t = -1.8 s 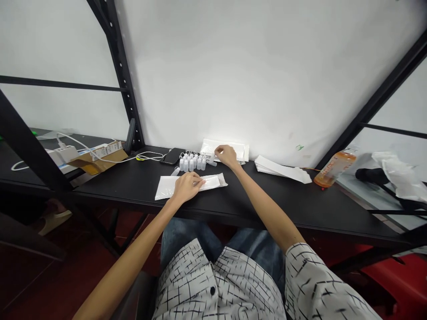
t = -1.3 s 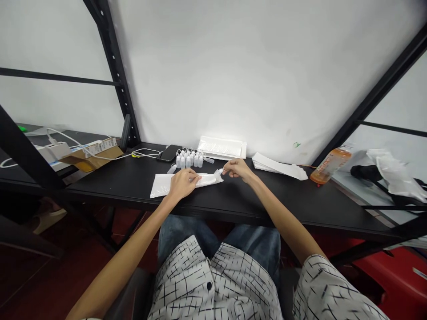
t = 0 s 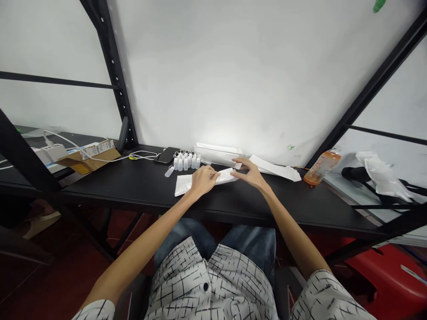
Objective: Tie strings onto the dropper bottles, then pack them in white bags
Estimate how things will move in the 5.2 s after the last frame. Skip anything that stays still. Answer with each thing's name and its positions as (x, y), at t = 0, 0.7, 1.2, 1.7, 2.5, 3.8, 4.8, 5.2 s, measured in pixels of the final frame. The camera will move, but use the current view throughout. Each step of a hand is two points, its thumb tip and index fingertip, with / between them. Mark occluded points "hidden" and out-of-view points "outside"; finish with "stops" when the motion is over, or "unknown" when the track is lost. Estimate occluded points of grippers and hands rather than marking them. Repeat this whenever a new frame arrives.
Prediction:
white bag: (207, 179) (226, 179) (229, 175) (230, 172) (238, 159) (225, 160) (221, 158) (221, 158)
white bag: hidden hidden hidden hidden hidden hidden (273, 167) (250, 155)
left hand: (219, 173)/(219, 176) (226, 188)/(228, 170) (225, 178)/(227, 171) (224, 178)/(229, 163) (225, 169)/(229, 157) (217, 151)/(216, 148) (208, 171)/(208, 172) (183, 165)/(184, 167)
right hand: (230, 174)/(230, 162) (244, 175)/(242, 173) (260, 167)/(255, 170) (244, 168)/(246, 167) (255, 145)/(254, 149) (235, 153)/(237, 151) (278, 166)/(275, 167) (259, 161)/(252, 160)

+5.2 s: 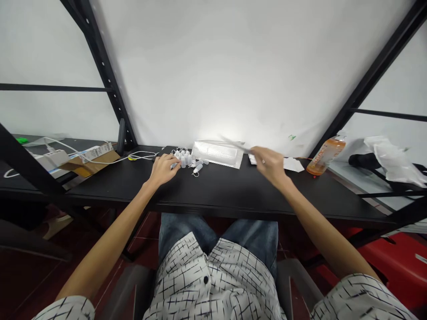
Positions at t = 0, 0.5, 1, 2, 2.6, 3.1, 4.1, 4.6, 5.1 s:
white bag: (246, 149) (220, 181) (219, 181) (199, 182) (198, 183) (193, 183) (182, 182) stops
small dropper bottle with string: (197, 168) (197, 168) (204, 162) (225, 170) (225, 172) (222, 175) hidden hidden hidden
small dropper bottle with string: hidden hidden hidden hidden hidden hidden (198, 163) (213, 160) (211, 173)
left hand: (180, 163)/(181, 165) (184, 168)/(186, 169) (197, 174)/(198, 177) (214, 187)/(212, 176) (213, 183)/(211, 176) (211, 181)/(210, 175) (199, 186)/(198, 174) (197, 183)/(197, 173) (197, 184)/(197, 174)
right hand: (255, 154)/(249, 153) (210, 168)/(211, 170) (210, 163)/(207, 162) (225, 164)/(228, 164) (228, 169)/(229, 169) (222, 176)/(222, 178) (206, 159)/(209, 159) (211, 157)/(213, 156) (214, 173)/(213, 174)

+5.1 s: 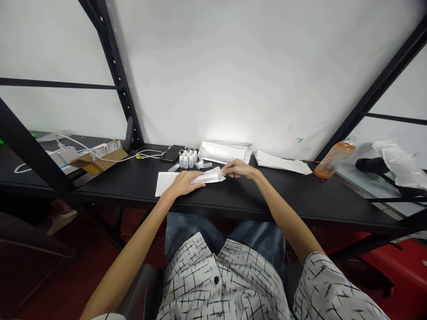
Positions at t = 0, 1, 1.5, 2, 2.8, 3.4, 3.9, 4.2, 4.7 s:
white bag: (190, 180) (190, 181) (190, 182) (191, 181) (202, 184) (217, 180) (224, 146) (224, 131) (225, 141)
small dropper bottle with string: hidden (212, 163) (222, 170) (221, 174) hidden hidden hidden hidden hidden
left hand: (205, 184)/(205, 174) (205, 184)/(205, 173) (205, 184)/(205, 174) (205, 184)/(205, 174) (217, 187)/(218, 178) (238, 186)/(237, 174) (233, 151)/(235, 134) (233, 134)/(241, 123) (236, 142)/(239, 131)
right hand: (223, 174)/(221, 174) (214, 159)/(216, 161) (224, 169)/(228, 166) (220, 171)/(222, 170) (230, 181)/(229, 181) (243, 182)/(240, 185) (268, 153)/(266, 155) (275, 159)/(273, 161) (283, 167)/(280, 170)

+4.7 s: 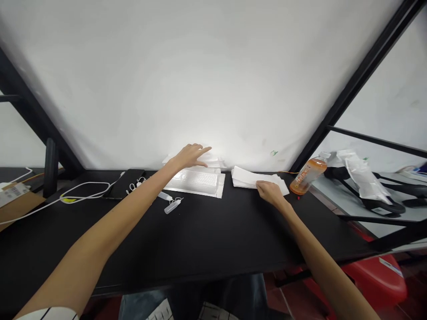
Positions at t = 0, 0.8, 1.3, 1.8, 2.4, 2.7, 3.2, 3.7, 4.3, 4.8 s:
white bag: (195, 162) (164, 209) stops
white bag: (259, 179) (206, 203) (157, 236) (168, 227) (168, 221) (168, 222) (153, 233) (147, 234) stops
small dropper bottle with string: (171, 206) (171, 206) (171, 206) (180, 198) (201, 205) (201, 207) (186, 216) hidden hidden hidden
small dropper bottle with string: (165, 196) (165, 196) (165, 196) (165, 196) (165, 196) (165, 196) (165, 196) (165, 196) (178, 193) (191, 218)
left hand: (206, 164)/(210, 150) (135, 213)/(144, 203) (163, 240)/(162, 235) (187, 234)/(181, 223) (185, 219)/(187, 219) (184, 219)/(185, 218) (176, 225)/(176, 221) (168, 228)/(175, 215) (169, 227)/(174, 218) (163, 225)/(171, 215)
right hand: (260, 187)/(258, 189) (229, 212)/(220, 205) (168, 221)/(168, 220) (177, 196)/(180, 196) (204, 208)/(205, 204) (205, 212)/(204, 207) (192, 222)/(188, 219) (186, 209)/(186, 207) (178, 191)/(180, 194) (197, 215)/(197, 215)

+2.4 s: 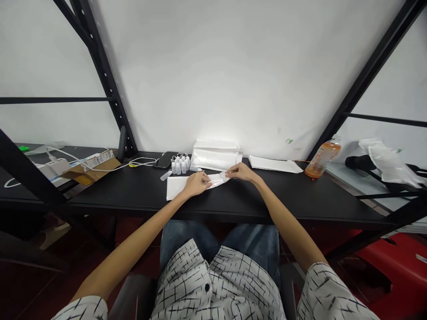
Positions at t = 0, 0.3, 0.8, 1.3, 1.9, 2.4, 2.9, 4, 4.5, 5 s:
white bag: (198, 184) (198, 184) (189, 187) (185, 188) (183, 188) (183, 188) (176, 188) (177, 189) (179, 190) (182, 189)
small dropper bottle with string: (223, 175) (223, 175) (213, 178) hidden hidden hidden hidden hidden hidden hidden
small dropper bottle with string: (195, 169) (195, 169) (195, 169) (195, 169) (205, 165) (217, 179) hidden hidden hidden hidden
left hand: (211, 183)/(212, 184) (210, 182)/(211, 182) (205, 184)/(205, 182) (200, 185)/(204, 179) (201, 184)/(203, 181) (196, 183)/(201, 179) (189, 182)/(195, 178) (189, 182)/(195, 178) (199, 191)/(200, 181) (202, 186)/(204, 179)
right hand: (226, 177)/(226, 176) (227, 178)/(225, 177) (217, 182)/(214, 182) (212, 174)/(212, 175) (205, 164)/(207, 167) (221, 178)/(221, 180) (199, 162)/(199, 162) (211, 174)/(210, 175) (210, 185)/(207, 185) (211, 183)/(209, 183)

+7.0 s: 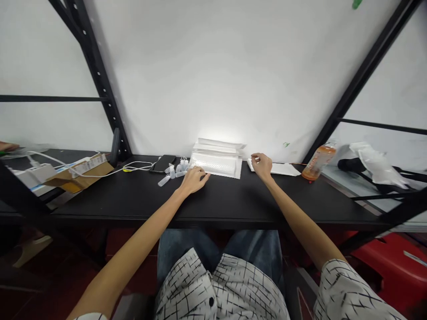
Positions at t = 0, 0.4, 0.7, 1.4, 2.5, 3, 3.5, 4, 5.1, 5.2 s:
white bag: (277, 168) (277, 168) (275, 168) (213, 190) (203, 190) (212, 190) (208, 187) (189, 189) (180, 190) (180, 190)
small dropper bottle with string: hidden hidden hidden hidden (215, 168) (233, 175) (235, 173) (219, 180) hidden hidden
small dropper bottle with string: hidden hidden hidden hidden hidden hidden hidden hidden (196, 164) (211, 169)
left hand: (209, 174)/(208, 179) (211, 176)/(209, 181) (208, 173)/(207, 182) (192, 174)/(195, 179) (215, 194)/(207, 188) (222, 195)/(219, 188) (215, 184)/(216, 188) (200, 182)/(201, 186) (192, 185)/(194, 188) (192, 185)/(193, 187)
right hand: (255, 159)/(251, 156) (273, 173)/(268, 169) (273, 170)/(270, 169) (215, 196)/(211, 197) (213, 164)/(215, 161) (229, 169)/(233, 172) (237, 168)/(236, 166) (221, 183)/(221, 184) (195, 163)/(198, 165) (206, 166)/(209, 169)

